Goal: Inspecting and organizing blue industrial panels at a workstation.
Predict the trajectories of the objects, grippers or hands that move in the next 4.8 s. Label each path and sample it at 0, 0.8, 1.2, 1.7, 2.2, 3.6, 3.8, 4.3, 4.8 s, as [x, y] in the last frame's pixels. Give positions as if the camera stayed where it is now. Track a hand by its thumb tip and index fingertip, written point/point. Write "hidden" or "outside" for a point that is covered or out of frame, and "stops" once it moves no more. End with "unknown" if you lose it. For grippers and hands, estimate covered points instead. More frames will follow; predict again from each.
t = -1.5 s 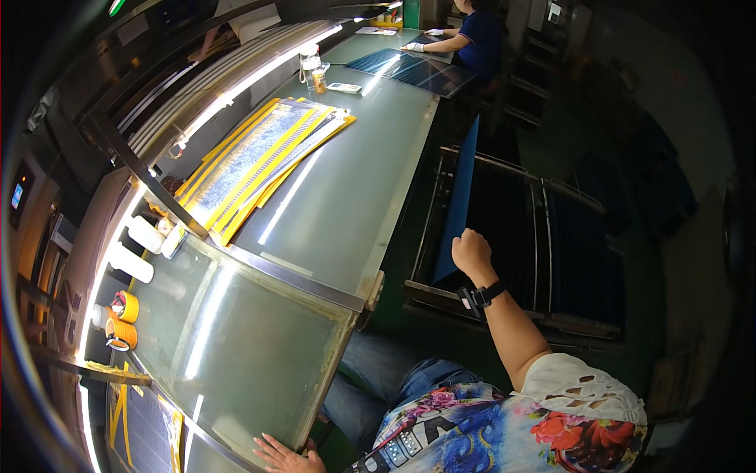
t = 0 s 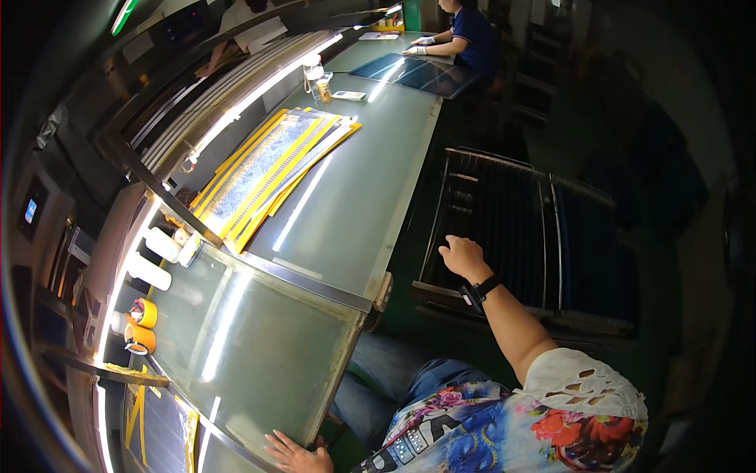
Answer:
left hand: [321, 441]/[271, 433] [310, 432]/[270, 431] [307, 432]/[270, 431] [305, 428]/[272, 427] [297, 423]/[266, 423] [301, 429]/[271, 427] [363, 423]/[352, 405] [360, 370]/[348, 360] [351, 377]/[341, 368]
right hand: [441, 248]/[448, 241] [406, 380]/[374, 355] [400, 378]/[368, 357] [410, 356]/[407, 346] [506, 313]/[522, 292] [511, 322]/[523, 297] stops

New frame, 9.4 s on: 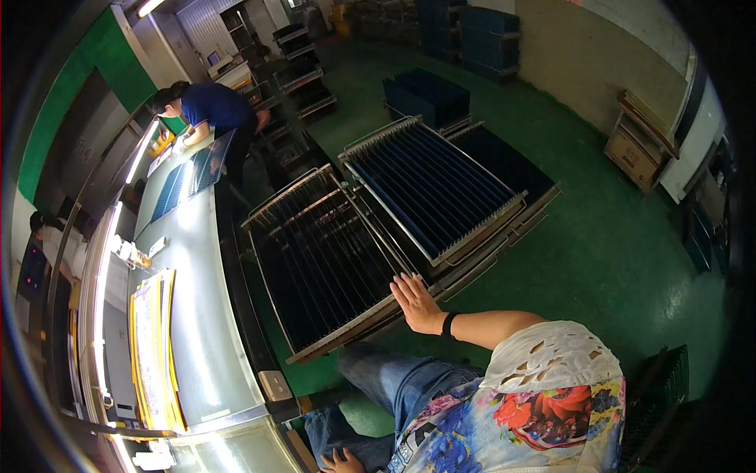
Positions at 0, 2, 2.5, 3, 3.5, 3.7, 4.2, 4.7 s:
right hand: [405, 308]/[394, 283] [406, 307]/[395, 283] [401, 309]/[390, 285] [410, 386]/[394, 369] stops

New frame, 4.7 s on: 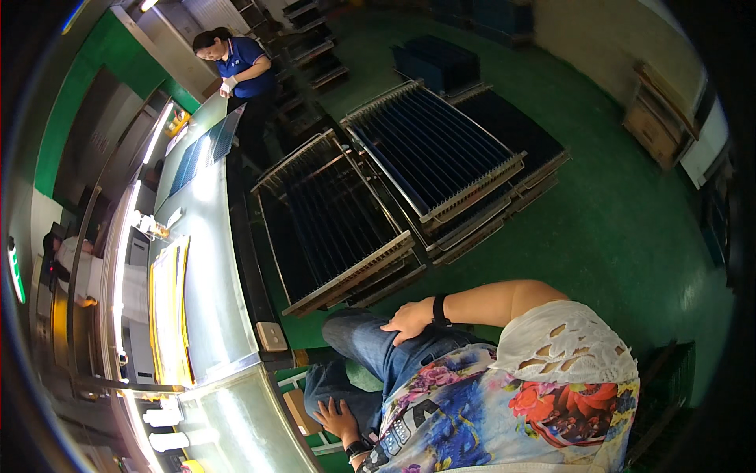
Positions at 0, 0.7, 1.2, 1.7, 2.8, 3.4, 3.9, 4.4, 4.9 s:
blue rectangular panel: hidden hidden hidden hidden hidden hidden [305, 194] [246, 223] [248, 343]
right hand: [396, 347]/[382, 328] [399, 340]/[401, 318] [398, 334]/[404, 311] [401, 335]/[404, 313] [318, 239]/[323, 243] [320, 235]/[323, 235] [286, 198]/[292, 197] [258, 258]/[252, 253] [269, 360]/[259, 356]

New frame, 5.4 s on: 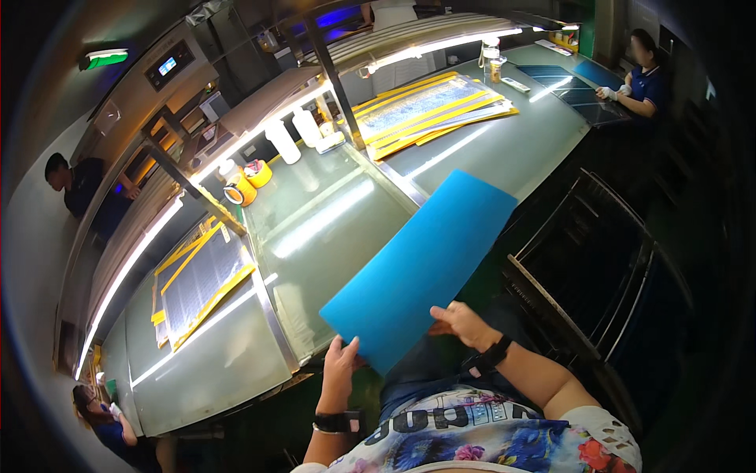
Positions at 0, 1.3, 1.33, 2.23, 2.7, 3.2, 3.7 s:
blue rectangular panel: [419, 270] [413, 269] [415, 267] [379, 271] [371, 268] stops
left hand: [358, 340]/[357, 333] [344, 349]/[338, 340] [347, 349]/[341, 339] [282, 340]/[266, 336] [348, 333]/[311, 305] [379, 310]/[354, 290] [389, 297]/[361, 277]
right hand: [433, 312]/[425, 316] [435, 302]/[420, 305] [436, 302]/[421, 305] [447, 321]/[437, 320] [488, 326]/[490, 311] [502, 343]/[501, 321] [470, 222]/[466, 202]

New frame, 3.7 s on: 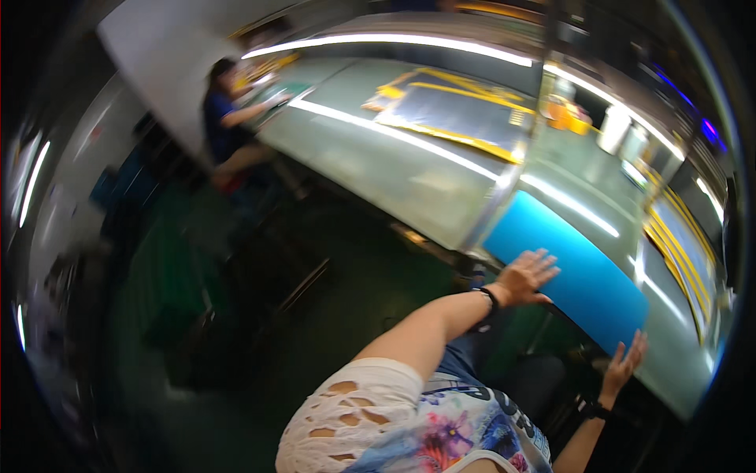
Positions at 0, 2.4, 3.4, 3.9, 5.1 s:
left hand: [548, 302]/[556, 267] [468, 211]/[454, 192] [452, 216]/[437, 200] [442, 226]/[432, 202] [462, 230]/[460, 211]

